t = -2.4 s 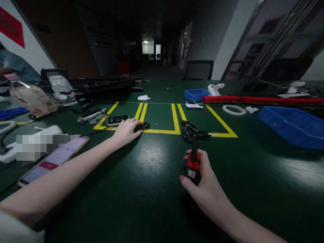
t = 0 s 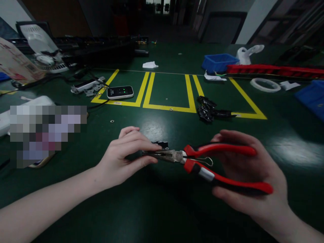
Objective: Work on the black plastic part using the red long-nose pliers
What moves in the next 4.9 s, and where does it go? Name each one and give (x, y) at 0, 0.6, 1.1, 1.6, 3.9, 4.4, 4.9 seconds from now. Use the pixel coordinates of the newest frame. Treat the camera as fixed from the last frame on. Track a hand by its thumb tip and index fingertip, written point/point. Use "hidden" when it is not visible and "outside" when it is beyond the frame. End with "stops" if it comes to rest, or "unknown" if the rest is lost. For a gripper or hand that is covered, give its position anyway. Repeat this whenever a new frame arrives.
red long-nose pliers: (200, 161) (212, 147) (203, 156) (204, 156) (235, 172) stops
black plastic part: (157, 147) (155, 150) (151, 157) (149, 159) (150, 182) stops
left hand: (155, 155)/(159, 149) (160, 165)/(163, 135) (159, 167)/(161, 151) (159, 171)/(161, 153) (157, 195)/(167, 168) stops
right hand: (212, 184)/(226, 132) (222, 152)/(221, 124) (220, 164)/(219, 130) (225, 164)/(223, 136) (250, 174)/(235, 145) (255, 178)/(240, 144) (251, 177)/(238, 144)

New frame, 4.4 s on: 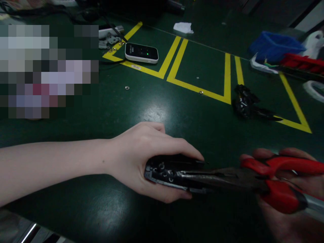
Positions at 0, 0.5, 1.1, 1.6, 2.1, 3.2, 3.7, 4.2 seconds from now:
red long-nose pliers: (269, 183) (267, 181) (267, 181) (268, 181) (264, 176) (243, 177) (247, 171) hidden
black plastic part: (173, 173) (174, 173) (174, 174) (173, 171) (172, 160) (173, 167) (171, 161) (169, 147)
left hand: (182, 193)/(201, 165) (184, 192)/(201, 165) (182, 193)/(199, 164) (186, 196)/(199, 165) (182, 178)/(196, 155) (188, 191)/(197, 161) (183, 178)/(192, 156) (173, 170)/(190, 123)
right hand: (302, 200)/(286, 155) (295, 197)/(283, 155) (298, 198)/(284, 152) (297, 202)/(291, 152) (310, 190)/(286, 144) (282, 178)/(258, 152) (282, 181)/(259, 144) unknown

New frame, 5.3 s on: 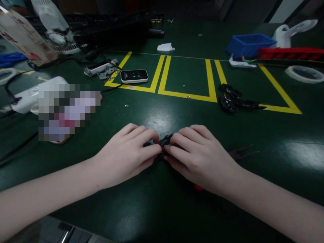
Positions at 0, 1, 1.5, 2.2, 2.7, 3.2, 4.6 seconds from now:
red long-nose pliers: (225, 161) (225, 161) (225, 161) (225, 161) (225, 161) (225, 161) (215, 156)
black plastic part: (165, 143) (166, 138) (176, 134) (160, 132) (163, 149) (168, 155) (159, 135)
left hand: (154, 151)/(156, 153) (160, 150)/(166, 140) (163, 141)/(178, 136) (160, 141)/(167, 124) (164, 156)/(174, 139) (167, 164)/(178, 141) (159, 141)/(165, 129)
right hand: (167, 151)/(167, 151) (171, 152)/(164, 149) (174, 149)/(171, 142) (176, 141)/(173, 143) (187, 148)/(175, 152) (189, 155)/(179, 161) (221, 189)/(212, 170)

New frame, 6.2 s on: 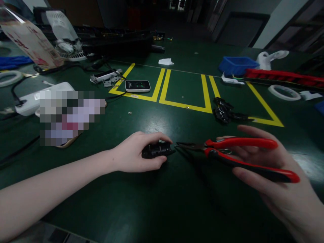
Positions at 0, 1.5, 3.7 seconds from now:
red long-nose pliers: (225, 151) (225, 162) (241, 171)
black plastic part: (158, 150) (163, 149) (177, 160)
left hand: (166, 160)/(174, 146) (172, 157)/(176, 143) (189, 172)/(195, 155)
right hand: (227, 160)/(237, 131) (244, 176)/(240, 145) (293, 191)/(259, 157)

